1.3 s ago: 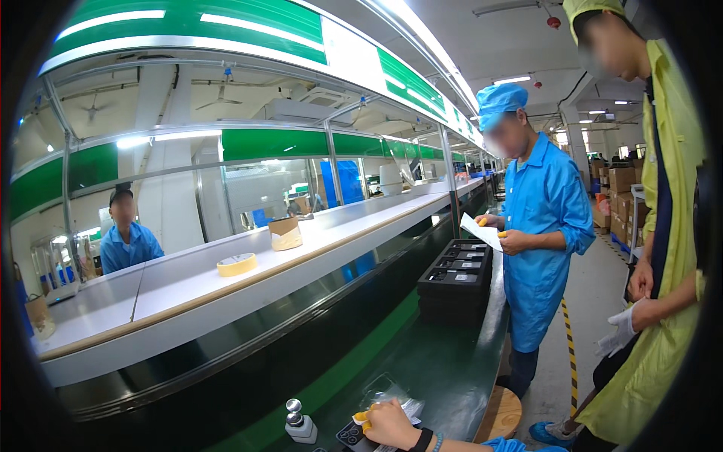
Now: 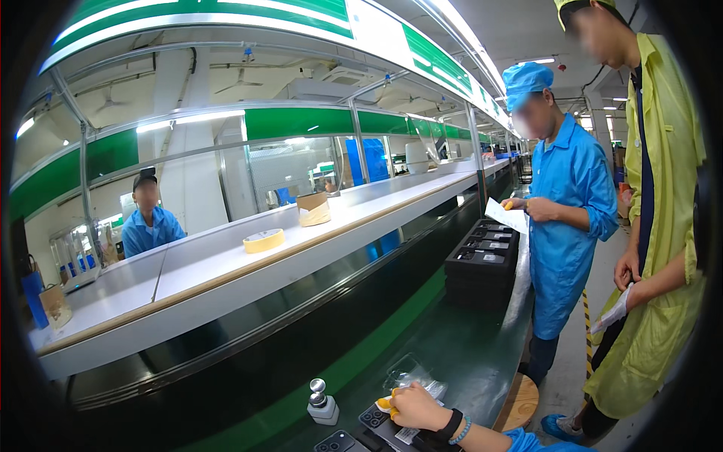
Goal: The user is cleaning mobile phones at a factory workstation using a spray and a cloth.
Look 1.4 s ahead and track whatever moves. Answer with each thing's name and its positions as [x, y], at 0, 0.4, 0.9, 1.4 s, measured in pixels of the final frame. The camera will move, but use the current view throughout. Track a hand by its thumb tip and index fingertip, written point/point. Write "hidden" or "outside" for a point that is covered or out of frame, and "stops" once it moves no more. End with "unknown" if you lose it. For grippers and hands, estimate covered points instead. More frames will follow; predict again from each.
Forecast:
right hand: [395, 414]/[397, 409] [394, 413]/[392, 409] [398, 412]/[393, 409] [391, 411]/[381, 406]

